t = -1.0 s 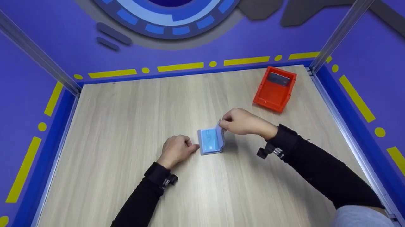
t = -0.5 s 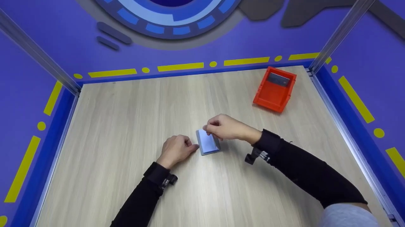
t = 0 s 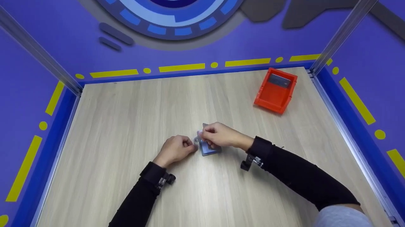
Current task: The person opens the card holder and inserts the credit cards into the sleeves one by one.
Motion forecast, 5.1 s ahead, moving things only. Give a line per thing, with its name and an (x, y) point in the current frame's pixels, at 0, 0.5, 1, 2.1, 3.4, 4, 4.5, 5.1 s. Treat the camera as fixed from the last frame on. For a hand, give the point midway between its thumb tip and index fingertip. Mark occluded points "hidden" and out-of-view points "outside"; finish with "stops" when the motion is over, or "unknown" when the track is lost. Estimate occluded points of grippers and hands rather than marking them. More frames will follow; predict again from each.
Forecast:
gray card holder: (208, 142) (208, 139) (207, 140) (208, 139) (226, 117) (211, 135) (212, 136) (214, 137)
left hand: (197, 150) (201, 145) (195, 143) (193, 147) (195, 145) (195, 145) (197, 145) (208, 144)
right hand: (206, 140) (214, 146) (218, 145) (216, 137) (228, 124) (211, 143) (215, 138) (228, 139)

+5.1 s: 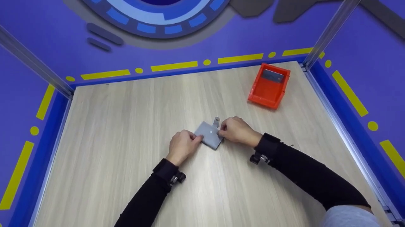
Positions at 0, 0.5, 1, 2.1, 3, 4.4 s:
right hand: (223, 136) (222, 140) (219, 144) (222, 133) (211, 138) (210, 139)

